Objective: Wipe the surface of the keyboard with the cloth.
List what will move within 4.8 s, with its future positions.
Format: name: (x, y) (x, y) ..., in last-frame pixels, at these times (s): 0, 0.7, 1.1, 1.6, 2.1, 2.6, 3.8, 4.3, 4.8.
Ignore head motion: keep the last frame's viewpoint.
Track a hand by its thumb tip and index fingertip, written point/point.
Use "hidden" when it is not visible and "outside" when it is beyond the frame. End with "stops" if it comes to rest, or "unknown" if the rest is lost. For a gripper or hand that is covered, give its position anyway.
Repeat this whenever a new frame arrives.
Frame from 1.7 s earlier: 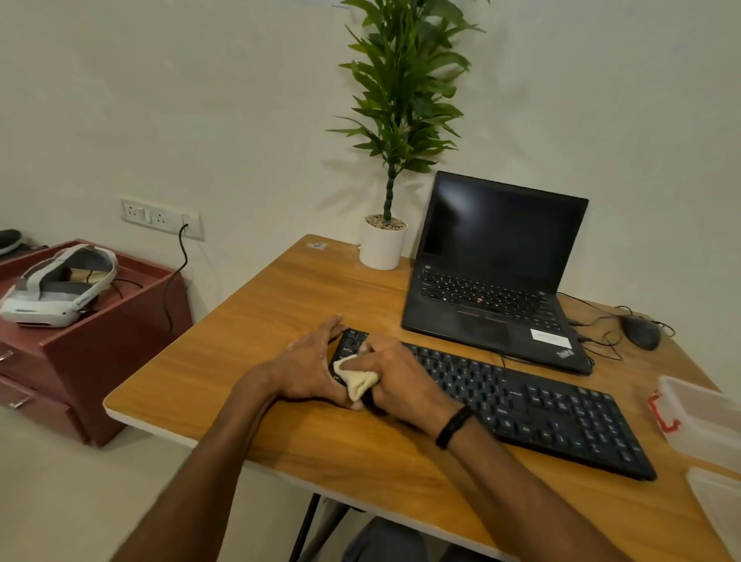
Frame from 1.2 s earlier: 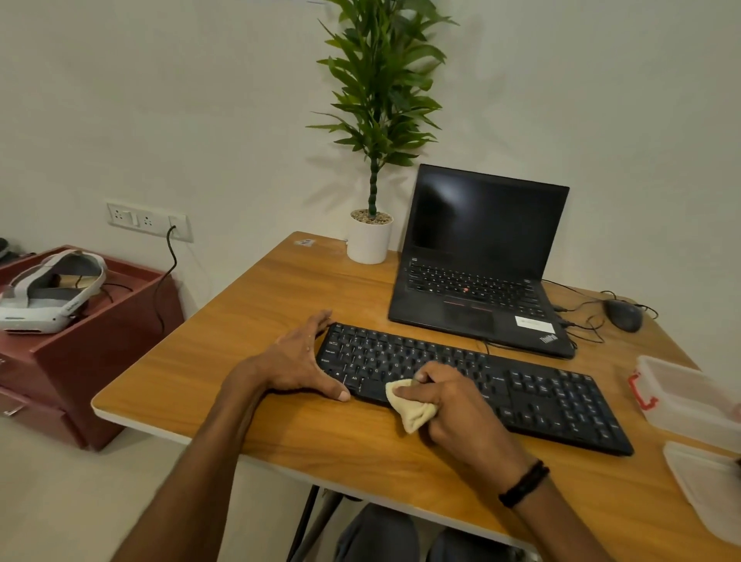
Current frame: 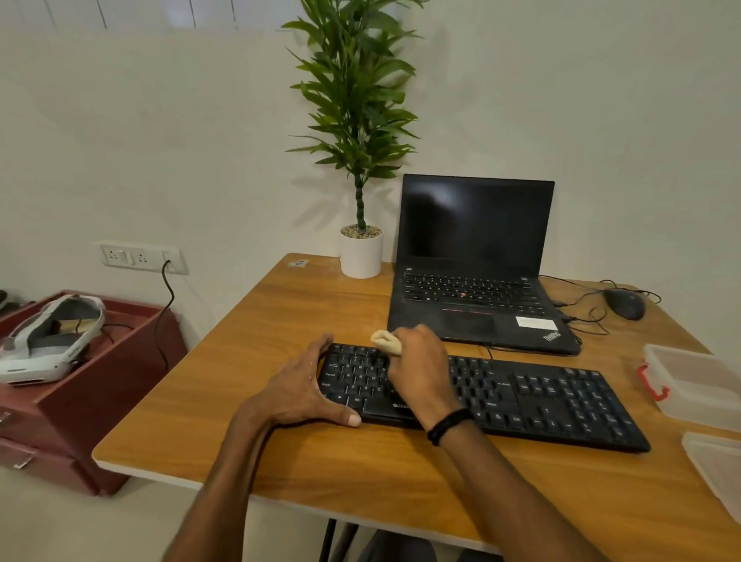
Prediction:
pale yellow cloth: (387, 343) (366, 403) (366, 403) (365, 348) (354, 353) (445, 349) (361, 368) (375, 397) (397, 396)
right hand: (392, 349)/(387, 337) (367, 404)/(352, 393) (367, 401)/(352, 388) (377, 355)/(363, 341) (364, 362)/(354, 353) (447, 352)/(461, 340) (375, 374)/(349, 363) (380, 398)/(357, 388) (397, 396)/(381, 384)

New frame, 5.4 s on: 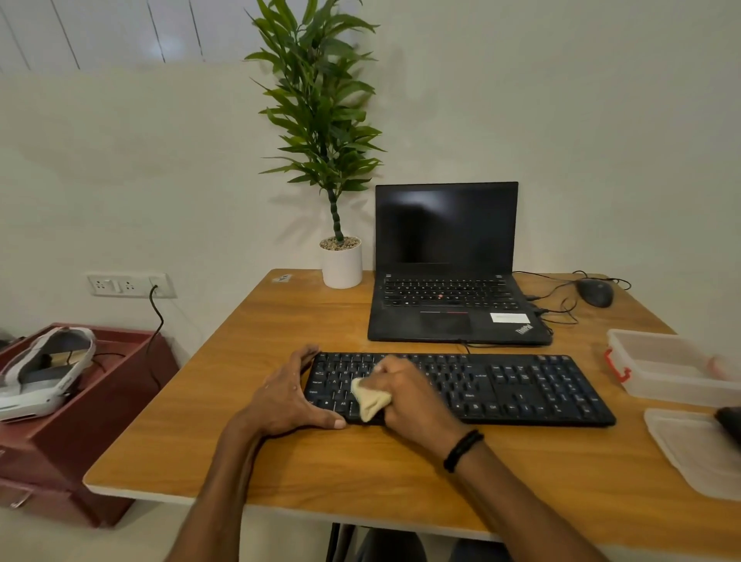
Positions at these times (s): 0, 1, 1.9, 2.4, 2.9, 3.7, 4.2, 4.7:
pale yellow cloth: (369, 399) (374, 370) (382, 359) (366, 379) (392, 366) (383, 353) (394, 356) (389, 366)
left hand: (345, 427)/(320, 344) (374, 417)/(339, 338) (377, 417)/(342, 338) (375, 418)/(338, 340) (375, 414)/(338, 338) (376, 415)/(339, 342) stops
right hand: (370, 397)/(357, 379) (382, 378)/(370, 359) (387, 362)/(376, 344) (374, 378)/(361, 368) (401, 372)/(397, 363) (394, 357)/(378, 350) (405, 353)/(388, 343) (399, 367)/(380, 354)

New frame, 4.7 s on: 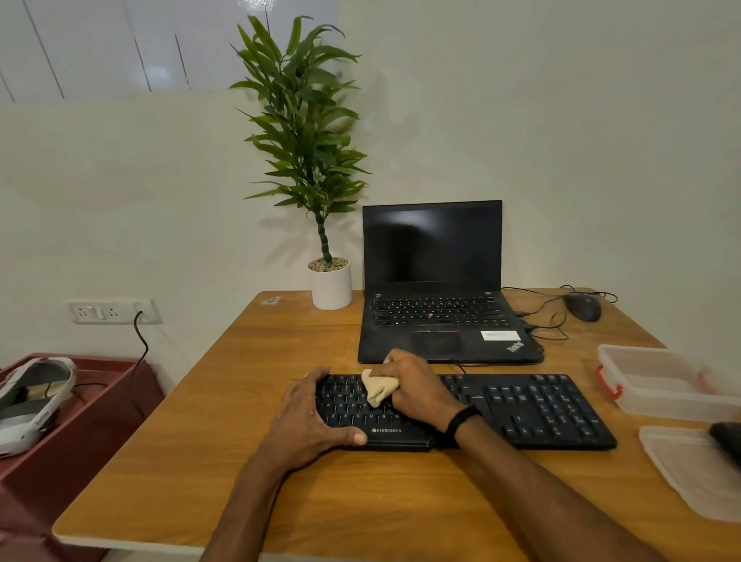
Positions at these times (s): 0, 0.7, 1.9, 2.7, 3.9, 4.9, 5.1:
pale yellow cloth: (379, 387) (370, 389) (375, 387) (373, 423) (397, 413) (395, 416) (417, 436)
left hand: (368, 439)/(328, 365) (366, 439)/(325, 362) (367, 437)/(321, 357) (367, 441)/(323, 361) (395, 450)/(375, 355) stops
right hand: (389, 388)/(369, 375) (381, 394)/(365, 386) (379, 379)/(367, 368) (375, 417)/(357, 413) (404, 411)/(385, 403) (390, 418)/(380, 401) (409, 433)/(397, 419)

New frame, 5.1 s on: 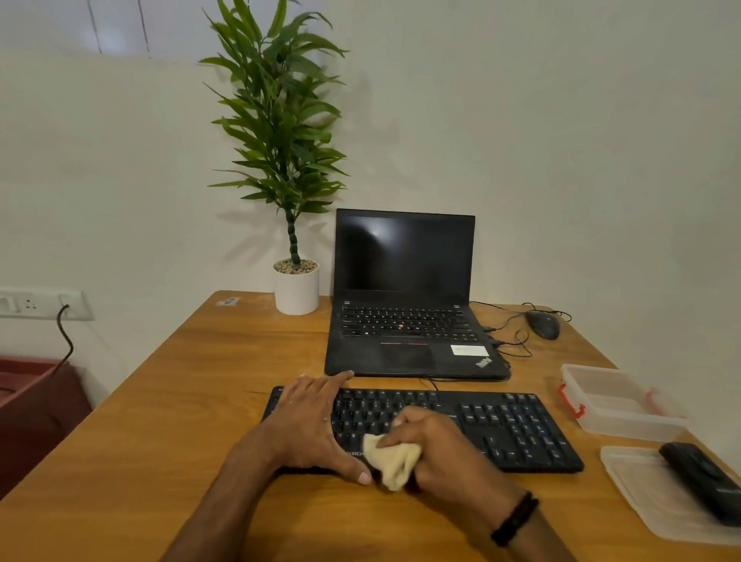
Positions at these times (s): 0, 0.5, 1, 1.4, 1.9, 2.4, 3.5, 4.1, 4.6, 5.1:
pale yellow cloth: (393, 461) (417, 452) (438, 451) (456, 455) (428, 481) (481, 440) (423, 441) (352, 393) (472, 387) (351, 387)
right hand: (385, 459)/(371, 442) (409, 450)/(402, 421) (440, 449)/(431, 420) (452, 456)/(445, 427) (430, 481)/(412, 464) (494, 455)/(474, 420) (427, 444)/(406, 423) (361, 396)/(346, 394) (479, 390)/(471, 385) (353, 391)/(347, 385)

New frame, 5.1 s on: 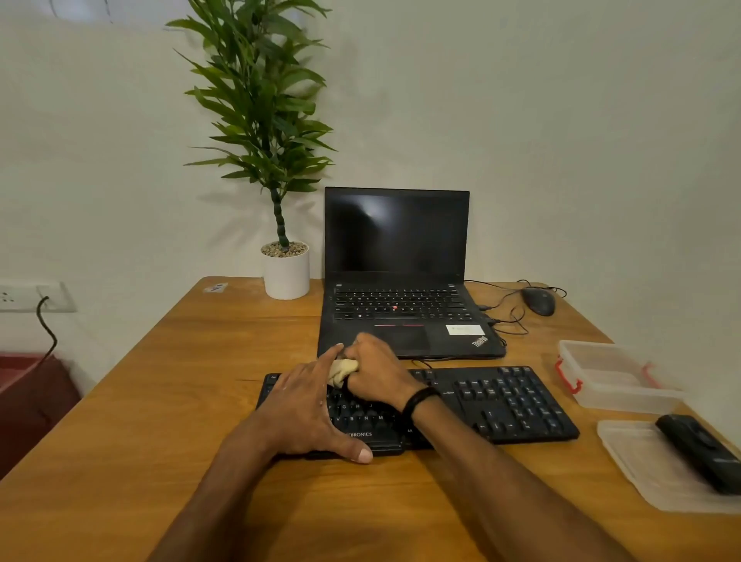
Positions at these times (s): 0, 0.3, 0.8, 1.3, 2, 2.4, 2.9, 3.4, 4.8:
pale yellow cloth: (343, 371) (422, 367) (379, 398) (430, 390) (376, 427) (371, 437) (371, 386) (454, 390) (443, 428)
left hand: (371, 456)/(342, 342) (372, 456)/(345, 345) (369, 458)/(344, 350) (365, 456)/(342, 347) (363, 458)/(341, 351) (364, 461)/(345, 352) (369, 459)/(343, 346) (372, 455)/(350, 351) (413, 453)/(403, 358)
right hand: (345, 375)/(338, 370) (429, 372)/(419, 367) (387, 401)/(371, 381) (435, 394)/(428, 366) (378, 433)/(360, 407) (367, 436)/(352, 409) (378, 384)/(365, 366) (458, 393)/(443, 365) (445, 433)/(437, 394)

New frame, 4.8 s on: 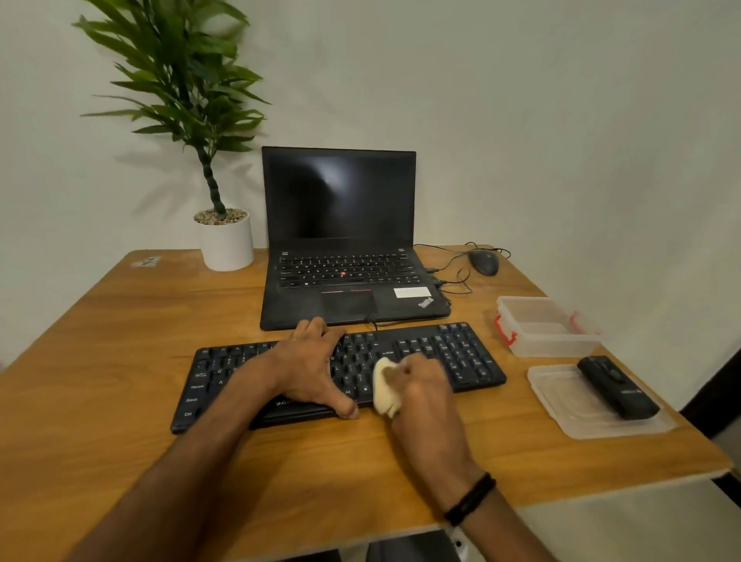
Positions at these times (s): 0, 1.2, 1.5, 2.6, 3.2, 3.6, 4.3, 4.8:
pale yellow cloth: (384, 389) (379, 371) (386, 373) (426, 333) (404, 348) (404, 363) (426, 346) (422, 368)
left hand: (357, 416)/(348, 325) (353, 413)/(344, 326) (355, 414)/(346, 325) (355, 418)/(346, 328) (382, 415)/(375, 324) (378, 415)/(373, 322) (377, 415)/(372, 321) (377, 421)/(372, 328)
right hand: (386, 394)/(378, 357) (381, 373)/(379, 354) (395, 370)/(382, 355) (424, 337)/(424, 316) (408, 348)/(399, 330) (408, 362)/(395, 335) (427, 353)/(426, 343) (421, 369)/(411, 354)

